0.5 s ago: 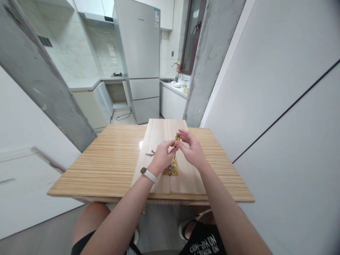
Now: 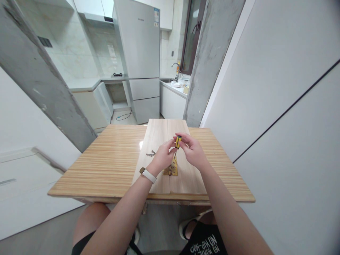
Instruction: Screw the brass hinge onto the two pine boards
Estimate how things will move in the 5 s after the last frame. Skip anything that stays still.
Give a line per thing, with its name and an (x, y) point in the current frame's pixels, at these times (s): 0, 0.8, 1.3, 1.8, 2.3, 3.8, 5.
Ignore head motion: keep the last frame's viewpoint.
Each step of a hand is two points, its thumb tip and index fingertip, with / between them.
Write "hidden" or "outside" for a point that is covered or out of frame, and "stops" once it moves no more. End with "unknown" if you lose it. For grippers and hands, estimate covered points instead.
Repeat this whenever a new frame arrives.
left hand: (177, 149)/(182, 141) (178, 149)/(177, 148) (177, 150)/(183, 145) (178, 151)/(178, 143) (177, 149)/(177, 147) (177, 150)/(177, 146) (178, 151)/(178, 144)
right hand: (179, 142)/(175, 134) (175, 142)/(180, 138) (179, 143)/(176, 133) (180, 142)/(179, 136) (176, 142)/(179, 138) (174, 142)/(180, 142) (177, 142)/(176, 136)

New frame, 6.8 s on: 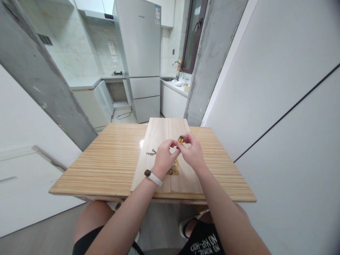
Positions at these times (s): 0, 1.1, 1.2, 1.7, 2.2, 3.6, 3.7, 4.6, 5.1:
right hand: (178, 142)/(181, 141) (178, 142)/(174, 136) (178, 142)/(174, 137) (178, 141)/(178, 137) (178, 140)/(182, 141) (177, 141)/(174, 137) (176, 141)/(174, 136) stops

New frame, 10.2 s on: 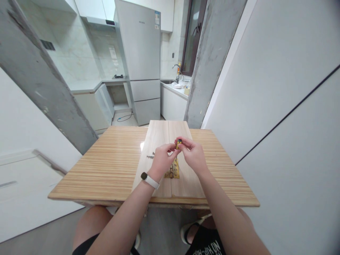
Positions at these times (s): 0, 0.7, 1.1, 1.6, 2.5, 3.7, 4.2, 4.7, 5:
left hand: (180, 150)/(180, 148) (180, 149)/(178, 151) (180, 149)/(179, 150) (180, 149)/(180, 150) (179, 149)/(178, 149) (180, 150)/(180, 152) (180, 150)/(183, 151) (151, 150)/(153, 148) (153, 153)/(155, 153)
right hand: (179, 145)/(176, 138) (179, 144)/(172, 141) (180, 144)/(174, 142) (179, 144)/(175, 141) (177, 143)/(172, 139) (177, 144)/(178, 142) (178, 143)/(180, 143) (175, 145)/(177, 142) (182, 144)/(182, 142)

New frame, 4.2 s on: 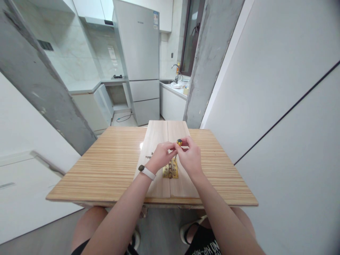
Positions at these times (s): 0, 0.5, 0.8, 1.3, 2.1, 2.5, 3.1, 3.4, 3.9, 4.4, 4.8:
yellow and black screwdriver: (179, 145) (177, 147) (183, 145) (195, 159) (197, 170) (200, 172) (198, 171) (197, 172) (197, 172) (194, 161) (177, 147)
left hand: (179, 151)/(181, 151) (150, 150)/(152, 148) (152, 154)/(154, 153) (150, 153)/(152, 154) (155, 157)/(156, 158) (159, 153)/(160, 152) (165, 162)/(167, 161) (165, 163)/(167, 163) stops
right hand: (177, 144)/(178, 144) (174, 145)/(175, 143) (180, 144)/(181, 142) (195, 157)/(196, 153) (198, 170)/(199, 165) (201, 171)/(202, 166) (199, 171)/(200, 166) (199, 170)/(200, 166) (198, 171)/(199, 166) (195, 158)/(195, 156) (182, 133)/(177, 145)

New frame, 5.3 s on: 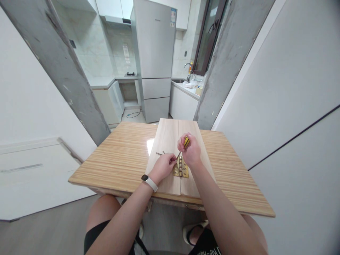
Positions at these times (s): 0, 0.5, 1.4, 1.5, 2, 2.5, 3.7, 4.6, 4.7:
yellow and black screwdriver: (185, 145) (181, 145) (179, 144) (179, 144) (179, 147) (180, 143) (179, 143) stops
left hand: (175, 162)/(176, 163) (175, 162)/(176, 164) (175, 162)/(175, 164) (175, 162)/(175, 164) (175, 162)/(175, 163) (175, 162)/(175, 164) (175, 162)/(175, 164) (175, 158)/(177, 157) (173, 155)/(175, 153)
right hand: (188, 132)/(184, 143) (182, 134)/(181, 143) (181, 133)/(175, 139) (181, 133)/(176, 139) (178, 136)/(180, 140) (184, 133)/(176, 137) (184, 133)/(176, 136) (178, 136)/(180, 138) (177, 136)/(179, 139)

